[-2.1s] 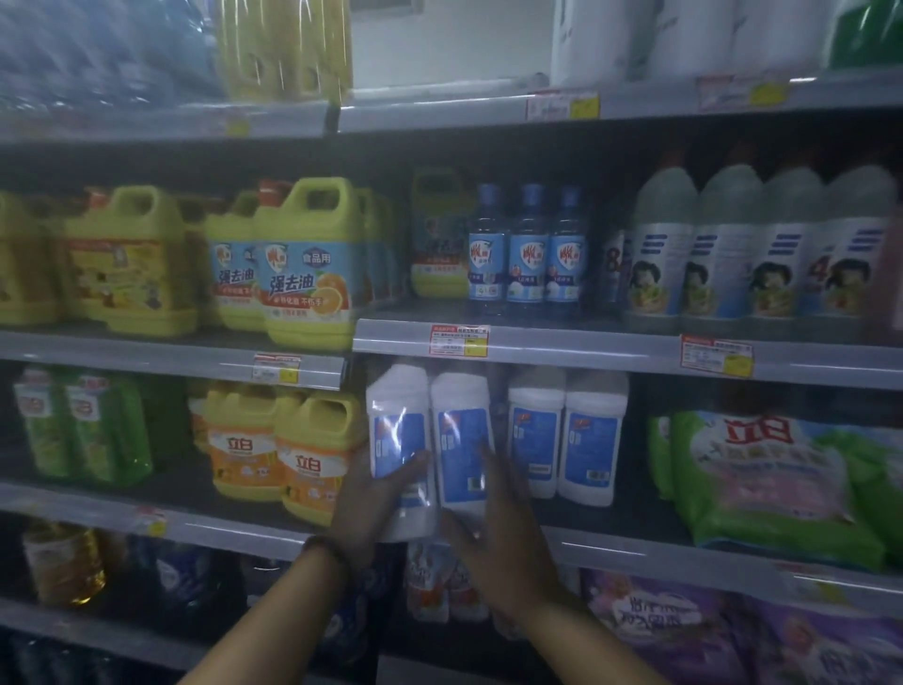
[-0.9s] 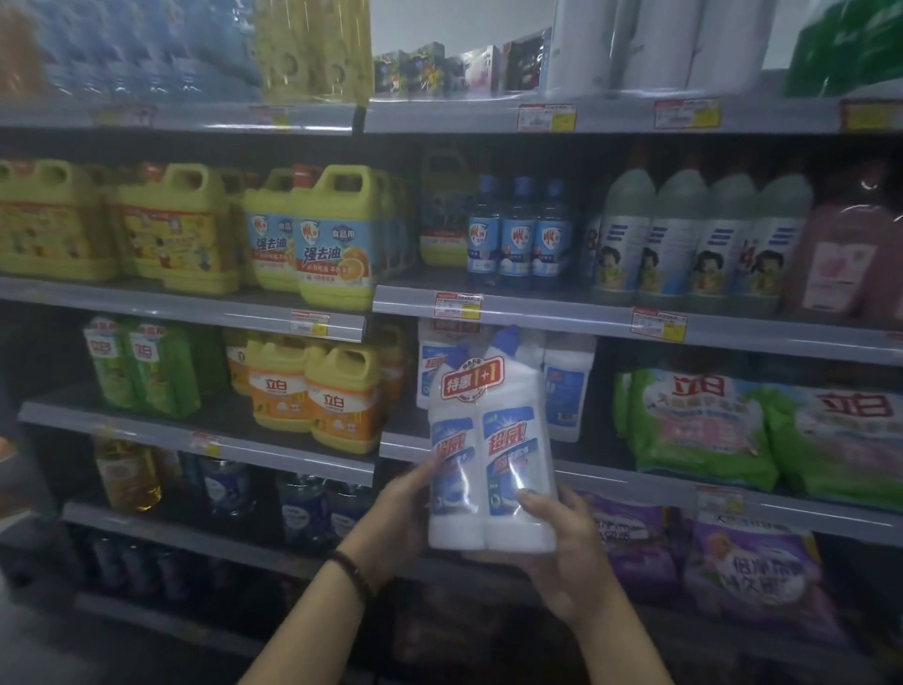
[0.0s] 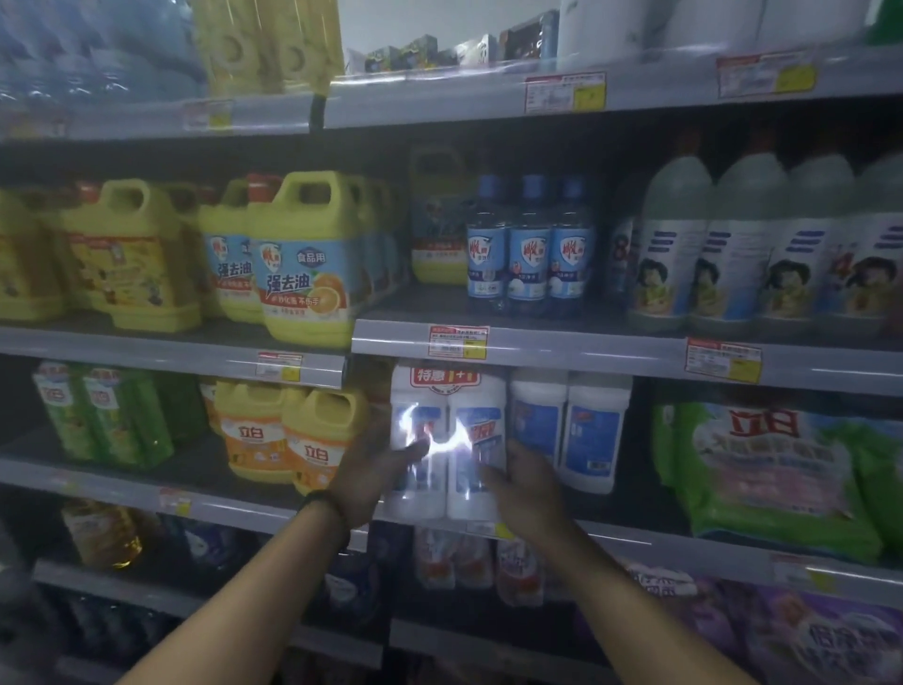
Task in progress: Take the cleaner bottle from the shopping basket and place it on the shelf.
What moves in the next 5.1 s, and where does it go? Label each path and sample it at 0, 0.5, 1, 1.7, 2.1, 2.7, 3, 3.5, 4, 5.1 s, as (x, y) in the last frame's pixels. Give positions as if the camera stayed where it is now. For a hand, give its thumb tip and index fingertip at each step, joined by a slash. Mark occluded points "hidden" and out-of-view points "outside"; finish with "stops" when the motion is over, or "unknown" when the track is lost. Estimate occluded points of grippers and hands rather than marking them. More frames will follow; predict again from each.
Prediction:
twin pack of white cleaner bottles with blue labels: (447, 441) (449, 418) (452, 415) (468, 412) stops
twin pack of white cleaner bottles with blue labels: (569, 429) (569, 429) (569, 429) (569, 429) (568, 428) (583, 442) (591, 482) (591, 525) (618, 533) (583, 443)
left hand: (433, 442)/(429, 421) (435, 429)/(426, 404) (439, 451)/(426, 425) (499, 480)/(489, 462) (545, 487)/(535, 454) (567, 477)/(549, 454) (575, 495)/(572, 477) (584, 557)/(565, 517) (580, 548)/(572, 537) (555, 436)/(551, 418)
right hand: (478, 462)/(481, 458) (482, 448)/(490, 438) (457, 475)/(490, 432) (571, 472)/(586, 465) (585, 449)/(605, 438) (622, 446)/(621, 444) (640, 486)/(627, 491) (573, 600)/(614, 509) (625, 611)/(642, 543) (603, 469)/(616, 445)

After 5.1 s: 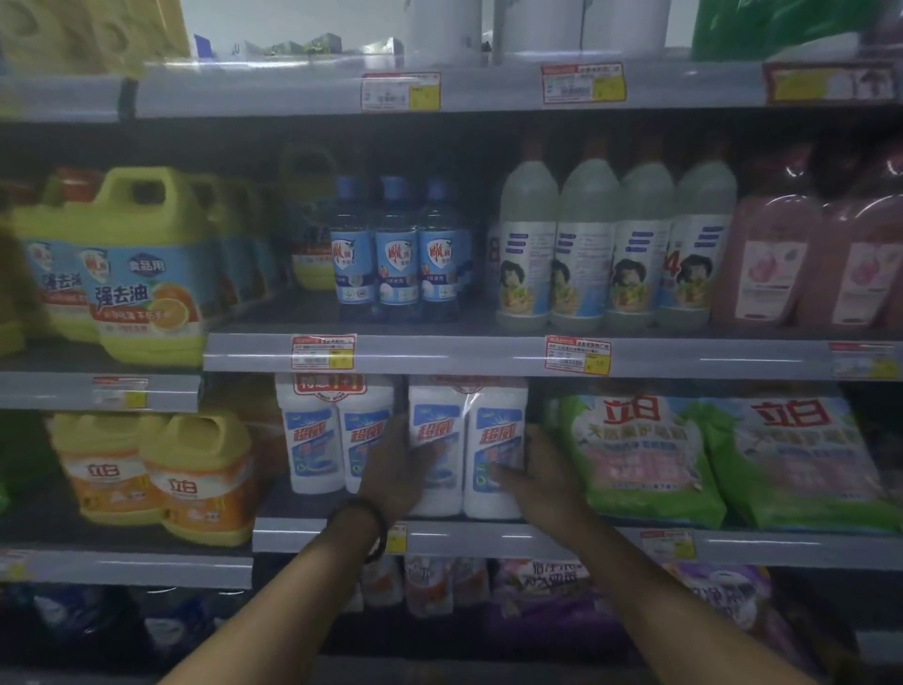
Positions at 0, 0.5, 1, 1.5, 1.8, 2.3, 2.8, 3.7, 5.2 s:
twin pack of white cleaner bottles with blue labels: (467, 446) (461, 435) stops
left hand: (439, 442)/(435, 424) (454, 485)/(424, 443) (452, 484)/(424, 431) (482, 356)/(482, 344) (522, 261)/(502, 227) (532, 297)/(524, 263) (538, 301)/(507, 266) (527, 297)/(519, 265) (532, 299)/(516, 259)
right hand: (490, 469)/(503, 444) (486, 463)/(500, 429) (477, 461)/(498, 441) (543, 365)/(546, 370) (535, 321)/(542, 319) (536, 318)/(543, 311) (534, 319)/(551, 313) (586, 178)/(627, 158) (552, 191)/(586, 199)

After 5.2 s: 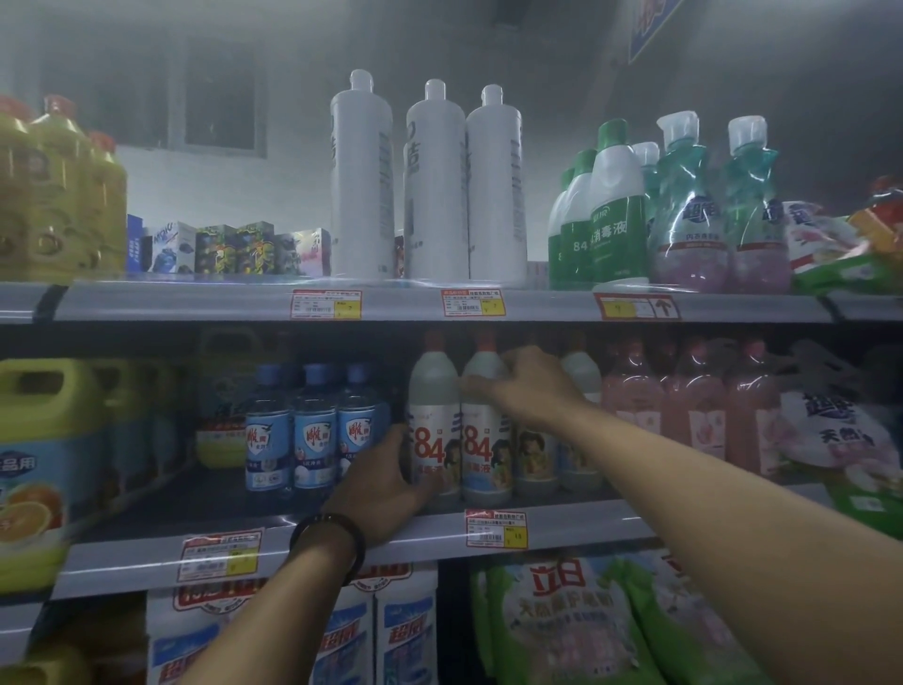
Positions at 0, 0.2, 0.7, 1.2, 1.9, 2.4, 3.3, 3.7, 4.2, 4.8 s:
translucent 84 disinfectant bottle with red cap: (535, 441) (535, 441) (535, 441) (542, 419) (541, 419) (539, 420) stops
translucent 84 disinfectant bottle with red cap: (583, 393) (583, 393) (583, 393) (583, 393) (583, 393) (583, 393) (594, 418) stops
right hand: (458, 377)/(488, 380) (465, 374)/(488, 382) (474, 368)/(492, 354) (511, 362)/(543, 376) (518, 364)/(536, 380) (513, 364)/(538, 388) (579, 368)/(598, 370) (578, 367)/(587, 376) (568, 368)/(578, 396) (570, 405)/(567, 409)

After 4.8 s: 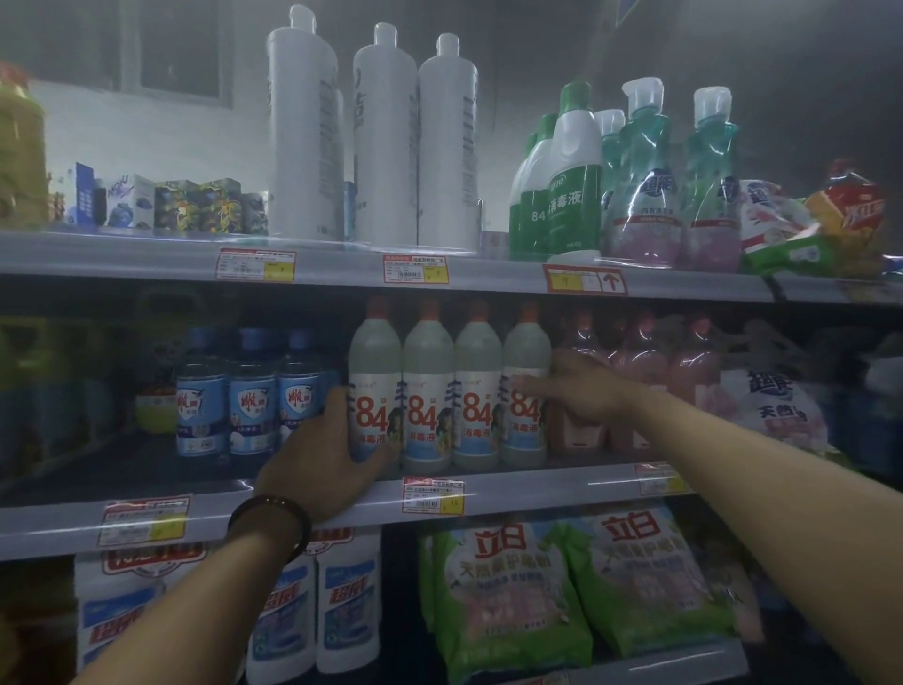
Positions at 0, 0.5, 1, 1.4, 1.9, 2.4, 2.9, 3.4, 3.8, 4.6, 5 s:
left hand: (399, 441)/(365, 401) (398, 437)/(363, 399) (424, 475)/(412, 448) (488, 586)/(469, 575) (511, 286)/(505, 285) (559, 182)/(565, 159) (565, 211)/(553, 187) (586, 223)/(574, 194) (589, 223)/(567, 211) (528, 110)/(514, 107) (459, 85)/(444, 64)
right hand: (514, 377)/(514, 381) (515, 381)/(515, 374) (531, 474)/(547, 462) (503, 565)/(516, 532) (531, 278)/(532, 299) (582, 179)/(600, 159) (572, 206)/(598, 205) (594, 212)/(609, 193) (594, 212)/(607, 200) (505, 63)/(515, 65) (419, 25)/(455, 43)

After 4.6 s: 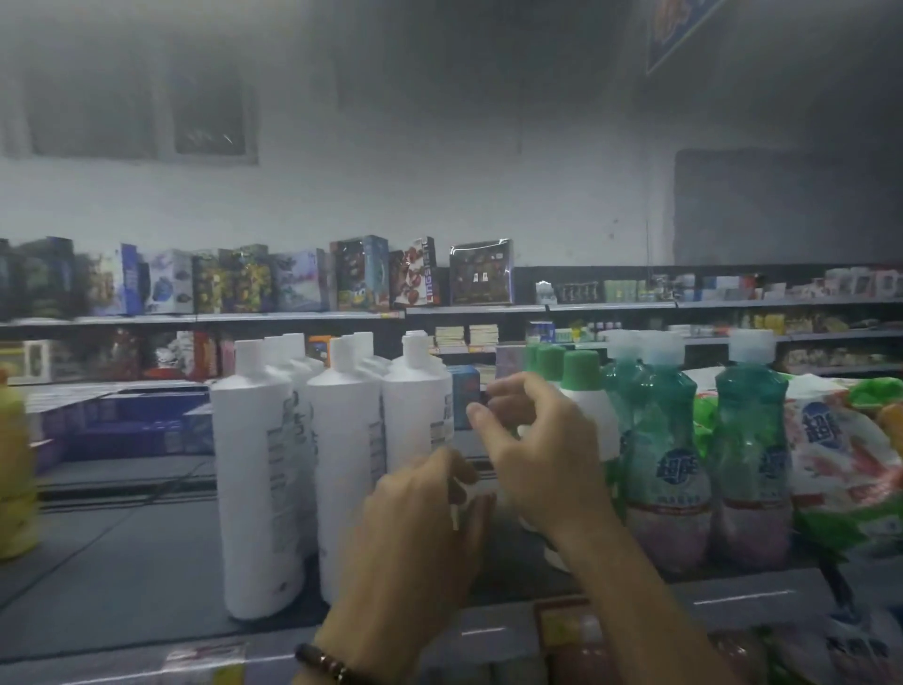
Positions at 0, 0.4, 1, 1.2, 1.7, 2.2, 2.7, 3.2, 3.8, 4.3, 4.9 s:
tall white cylindrical cleaner bottle: (419, 438) (422, 476) stops
tall white cylindrical cleaner bottle: (346, 459) (346, 459) (346, 459) (346, 459) (346, 459) (346, 459) (345, 482) (347, 483) (346, 481) (343, 481) (337, 482)
left hand: (497, 489)/(481, 479) (414, 459)/(396, 433) (393, 458)/(377, 425) (407, 464)/(390, 424) (415, 469)/(392, 438) (394, 465)/(367, 445) (340, 473)/(313, 440) (341, 494)/(306, 484) (344, 494)/(307, 501) (337, 490)/(306, 493) (255, 464)/(212, 424)
right hand: (472, 405)/(486, 396) (375, 341)/(421, 338) (400, 349)/(413, 338) (400, 352)/(426, 346) (406, 348)/(421, 340) (388, 320)/(413, 313) (308, 354)/(349, 351) (327, 349)/(335, 346) (328, 345)/(343, 345) (312, 333)/(333, 331) (219, 350)/(268, 359)

